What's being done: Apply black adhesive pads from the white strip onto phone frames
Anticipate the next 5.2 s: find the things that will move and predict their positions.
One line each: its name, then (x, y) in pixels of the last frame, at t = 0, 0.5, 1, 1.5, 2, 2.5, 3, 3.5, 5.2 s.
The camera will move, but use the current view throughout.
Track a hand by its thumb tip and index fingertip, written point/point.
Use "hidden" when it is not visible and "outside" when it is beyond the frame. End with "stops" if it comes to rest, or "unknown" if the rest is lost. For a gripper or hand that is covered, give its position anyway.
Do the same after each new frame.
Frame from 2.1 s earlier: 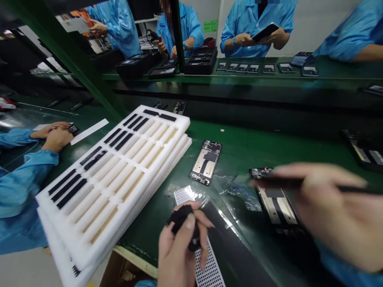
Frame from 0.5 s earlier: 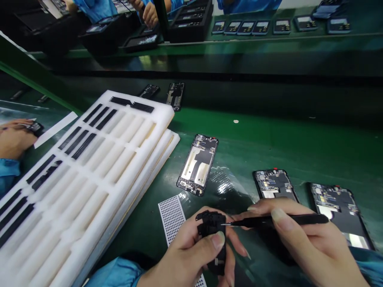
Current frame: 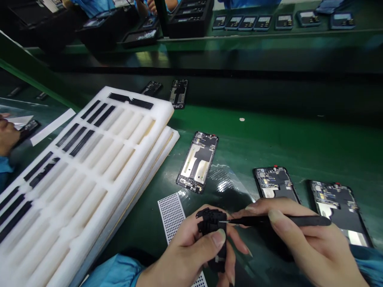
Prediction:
black tweezers: (276, 221) (279, 231) (267, 204) (265, 203) outside hidden (337, 280) outside (318, 173)
bunch of black plastic parts: (214, 234) (210, 230) (219, 243) (232, 262) outside outside outside hidden (246, 267)
left hand: (224, 229)/(238, 242) (220, 220)/(231, 220) (197, 231)/(222, 207) (202, 227)/(223, 203) outside/(270, 275) outside outside/(182, 265) outside (252, 277)/(260, 260)
right hand: (268, 211)/(249, 213) (273, 222)/(254, 210) (259, 203)/(249, 205) (261, 198)/(247, 203) outside/(293, 270) unknown

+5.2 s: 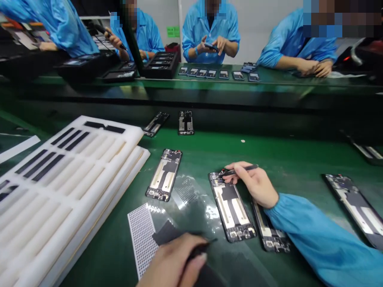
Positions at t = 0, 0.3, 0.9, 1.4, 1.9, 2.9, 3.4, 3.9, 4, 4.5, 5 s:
black tweezers: (238, 170) (235, 170) (235, 174) (243, 165) (238, 162) hidden hidden (230, 204) (208, 205) (162, 222) (168, 245)
bunch of black plastic parts: (197, 252) hidden hidden hidden hidden hidden hidden outside (128, 272) (148, 271) outside
black phone frame with silver plate: (231, 206) (231, 206) (231, 206) (231, 206) (231, 206) (236, 142) (225, 157) stops
black phone frame with silver plate: (186, 122) (186, 122) (186, 122) (186, 122) (186, 122) (186, 122) (212, 131) (222, 240) (200, 224) stops
right hand: (234, 162)/(227, 173) (231, 165)/(234, 184) (230, 173)/(221, 175) (240, 162)/(228, 163) (237, 155)/(229, 156) (236, 137)/(237, 132) (197, 132)/(207, 129) (217, 200)/(221, 209) (195, 189)/(195, 214) (153, 220)/(158, 229) (161, 235)/(149, 248)

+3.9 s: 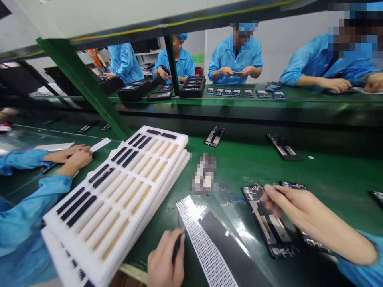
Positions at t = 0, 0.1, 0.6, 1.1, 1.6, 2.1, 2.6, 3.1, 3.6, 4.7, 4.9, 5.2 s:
black tweezers: (272, 194) (257, 189) (211, 205) (236, 206) (236, 210) (240, 211) (249, 212) (246, 185) (245, 189) (276, 209) (279, 213) (282, 176)
bunch of black plastic parts: (177, 247) (188, 238) (198, 245) (198, 228) (202, 227) (204, 225) (197, 223) hidden hidden (243, 230) (243, 233) (220, 225)
left hand: (181, 242)/(187, 229) (185, 243)/(195, 227) (186, 248)/(202, 226) (204, 225)/(208, 211) (206, 224)/(209, 209) (208, 221)/(210, 207) (192, 212)/(196, 204) (210, 217)/(225, 203) (212, 222)/(227, 208) (249, 231)/(253, 216) (247, 232)/(253, 217) (222, 227)/(218, 207)
right hand: (263, 187)/(262, 201) (248, 175)/(242, 200) (206, 202)/(206, 211) (230, 199)/(219, 209) (230, 203)/(220, 211) (236, 207)/(225, 210) (243, 197)/(232, 195) (238, 179)/(237, 190) (239, 186)/(238, 196) (267, 204)/(259, 217) (269, 213)/(261, 219) (275, 173)/(266, 181)

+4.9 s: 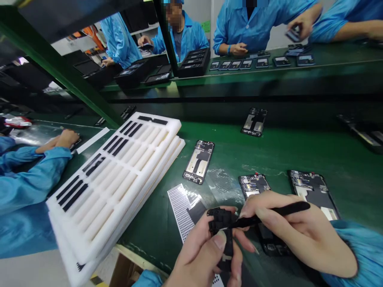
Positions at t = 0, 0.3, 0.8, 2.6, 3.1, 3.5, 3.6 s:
black tweezers: (269, 214) (283, 168) (240, 282) (273, 167) (270, 170) (285, 162) (288, 160)
bunch of black plastic parts: (222, 233) (201, 220) hidden hidden hidden hidden hidden
left hand: (226, 232)/(238, 214) (201, 222)/(203, 200) outside unknown
right hand: (257, 213)/(243, 220) (273, 162)/(260, 173) (231, 285)/outside (265, 162)/(258, 178) (264, 166)/(256, 176) (280, 158)/(268, 163) (287, 151)/(271, 160)

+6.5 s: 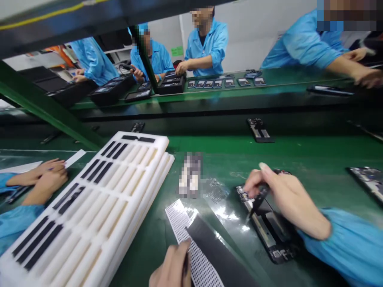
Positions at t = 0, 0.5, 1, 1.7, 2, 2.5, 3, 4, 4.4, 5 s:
black tweezers: (259, 199) (199, 212) (216, 210) (216, 212) (217, 218) (226, 165) (223, 167) (226, 181) (229, 184) (230, 243)
bunch of black plastic parts: hidden (186, 254) (179, 246) (187, 242) (187, 243) hidden hidden (203, 200) (203, 202) hidden
black phone frame with silver plate: (267, 223) (245, 202) stops
right hand: (253, 165)/(242, 190) (193, 208)/(194, 218) (208, 199)/(202, 213) (209, 206)/(202, 216) (215, 211)/(204, 211) (218, 161)/(218, 170) (217, 164)/(216, 174) (221, 178)/(217, 188) (224, 184)/(218, 190) (224, 241)/(221, 251)

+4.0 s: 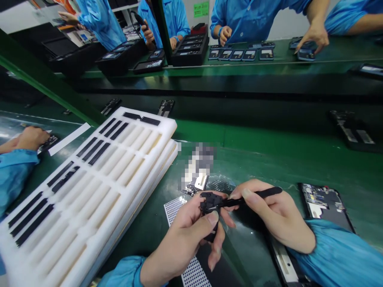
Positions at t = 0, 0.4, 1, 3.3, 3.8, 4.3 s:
black tweezers: (250, 197) (253, 202) (240, 277) (302, 199) (305, 197) (308, 194)
bunch of black plastic parts: (211, 212) (211, 215) hidden hidden hidden outside
left hand: (219, 210)/(230, 212) (216, 214)/(227, 207) outside unknown
right hand: (243, 192)/(233, 201) (246, 200)/(235, 206) (232, 273)/(225, 281) (291, 193)/(277, 203) (295, 212)/(281, 208) (304, 192)/(287, 192)

